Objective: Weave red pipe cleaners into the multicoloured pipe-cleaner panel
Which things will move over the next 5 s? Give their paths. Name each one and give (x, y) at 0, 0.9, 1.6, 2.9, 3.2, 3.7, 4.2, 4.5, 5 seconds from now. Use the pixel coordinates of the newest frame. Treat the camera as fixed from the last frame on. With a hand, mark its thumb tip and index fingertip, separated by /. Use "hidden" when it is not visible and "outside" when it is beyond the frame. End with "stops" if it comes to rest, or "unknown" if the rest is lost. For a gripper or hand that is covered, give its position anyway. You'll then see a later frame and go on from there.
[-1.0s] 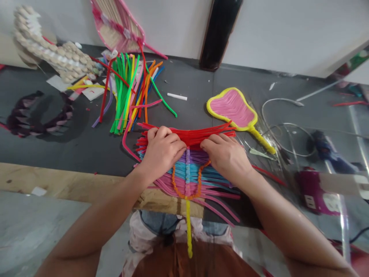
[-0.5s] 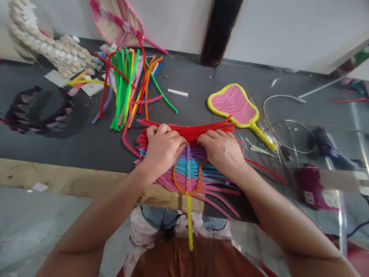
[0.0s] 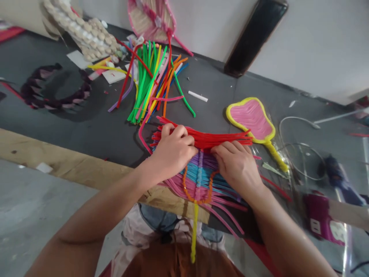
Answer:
left hand: (195, 152)/(193, 155) (195, 155)/(196, 153) (195, 153)/(197, 154) (193, 144)/(192, 153) (195, 140)/(191, 148) (173, 134)/(175, 139) (152, 128)/(150, 129) (164, 139)/(161, 122) (171, 136)/(171, 128)
right hand: (215, 152)/(212, 153) (222, 154)/(219, 155) (216, 155)/(215, 156) (206, 150)/(207, 153) (214, 155)/(214, 154) (216, 156)/(214, 153) (263, 155)/(249, 148) (247, 174)/(244, 171) (247, 147)/(244, 143)

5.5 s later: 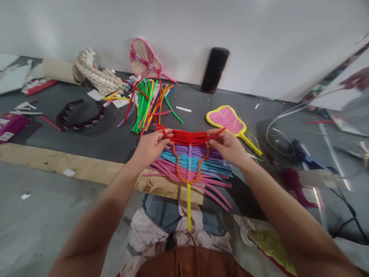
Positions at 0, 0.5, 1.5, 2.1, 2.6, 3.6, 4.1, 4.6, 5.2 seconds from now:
left hand: (172, 138)/(174, 133) (179, 134)/(178, 132) (178, 138)/(178, 137) (185, 140)/(184, 139) (185, 140)/(187, 142) (189, 137)/(190, 139) (193, 137)/(190, 142) (189, 135)/(187, 139) (189, 136)/(186, 140)
right hand: (209, 141)/(206, 134) (208, 148)/(199, 146) (201, 142)/(195, 145) (199, 143)/(195, 144) (198, 143)/(195, 144) (194, 140)/(195, 142) stops

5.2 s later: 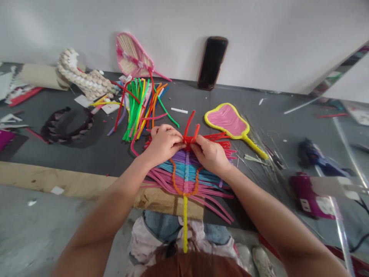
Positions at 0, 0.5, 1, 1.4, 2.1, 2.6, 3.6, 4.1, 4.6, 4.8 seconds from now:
left hand: (185, 142)/(183, 147) (183, 140)/(182, 141) (184, 143)/(184, 147) (186, 142)/(189, 137) (188, 140)/(187, 144) (179, 139)/(176, 143) (190, 173)/(216, 170) (196, 168)/(189, 145) (194, 168)/(189, 149) (194, 168)/(189, 148)
right hand: (194, 145)/(192, 146) (193, 144)/(190, 144) (193, 144)/(191, 146) (193, 144)/(191, 146) (194, 139)/(190, 133) (209, 146)/(209, 148) (212, 149)/(211, 151) (211, 152)/(210, 151) (211, 160)/(198, 142) (191, 159)/(186, 142)

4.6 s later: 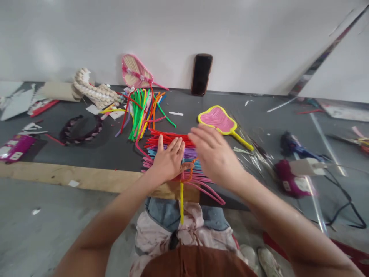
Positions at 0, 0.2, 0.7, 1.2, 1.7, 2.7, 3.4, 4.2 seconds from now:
multicoloured pipe-cleaner panel: (184, 160) (184, 161) (182, 162) (183, 159) (185, 162) (192, 142) (158, 150) (165, 181)
left hand: (190, 159)/(186, 145) (190, 160)/(186, 144) (191, 163)/(181, 145) (193, 156)/(186, 137) (182, 156)/(177, 134) (168, 156)/(183, 143) (130, 162)/(127, 145) (152, 194)/(149, 177)
right hand: (202, 148)/(190, 135) (187, 152)/(183, 139) (183, 159)/(185, 141) (184, 159)/(185, 141) (199, 141)/(193, 129) (244, 115)/(240, 112) (197, 112)/(180, 125) (186, 156)/(173, 152)

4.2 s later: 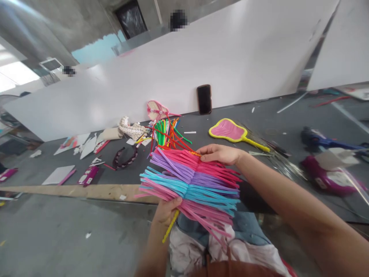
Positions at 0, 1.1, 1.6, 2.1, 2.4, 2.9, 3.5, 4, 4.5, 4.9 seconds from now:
multicoloured pipe-cleaner panel: (189, 185) (190, 184) (183, 182) (183, 179) (180, 185) (191, 176) (190, 148) (181, 135) (185, 144) (187, 142)
left hand: (180, 198)/(176, 185) (184, 195)/(180, 179) (177, 193)/(174, 179) (139, 175)/(113, 157) (179, 165)/(177, 151) (181, 163)/(180, 162) (172, 145)/(166, 144) (155, 149)/(163, 137) (160, 159)/(169, 147) (159, 153)/(168, 145)
right hand: (200, 160)/(191, 160) (185, 166)/(184, 163) (195, 177)/(195, 176) (196, 171)/(197, 170) (194, 172)/(198, 169) (204, 164)/(202, 162) (209, 137)/(207, 137) (215, 135)/(200, 127) (216, 146)/(199, 134) (220, 141)/(202, 132)

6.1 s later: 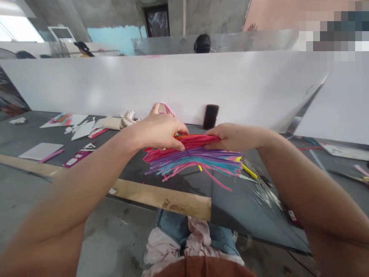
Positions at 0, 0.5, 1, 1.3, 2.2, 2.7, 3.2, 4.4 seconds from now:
multicoloured pipe-cleaner panel: (193, 155) (195, 148) (194, 182) (194, 182) (193, 183) (194, 184) (192, 182) (189, 148)
left hand: (180, 149)/(181, 136) (187, 140)/(189, 140) (195, 210)/(195, 190) (197, 216)/(194, 190) (186, 214)/(188, 194) (185, 213)/(188, 198) (182, 209)/(188, 198) (185, 145)/(187, 126)
right hand: (206, 147)/(205, 152) (208, 140)/(208, 143) (214, 202)/(207, 192) (207, 214)/(208, 195) unknown

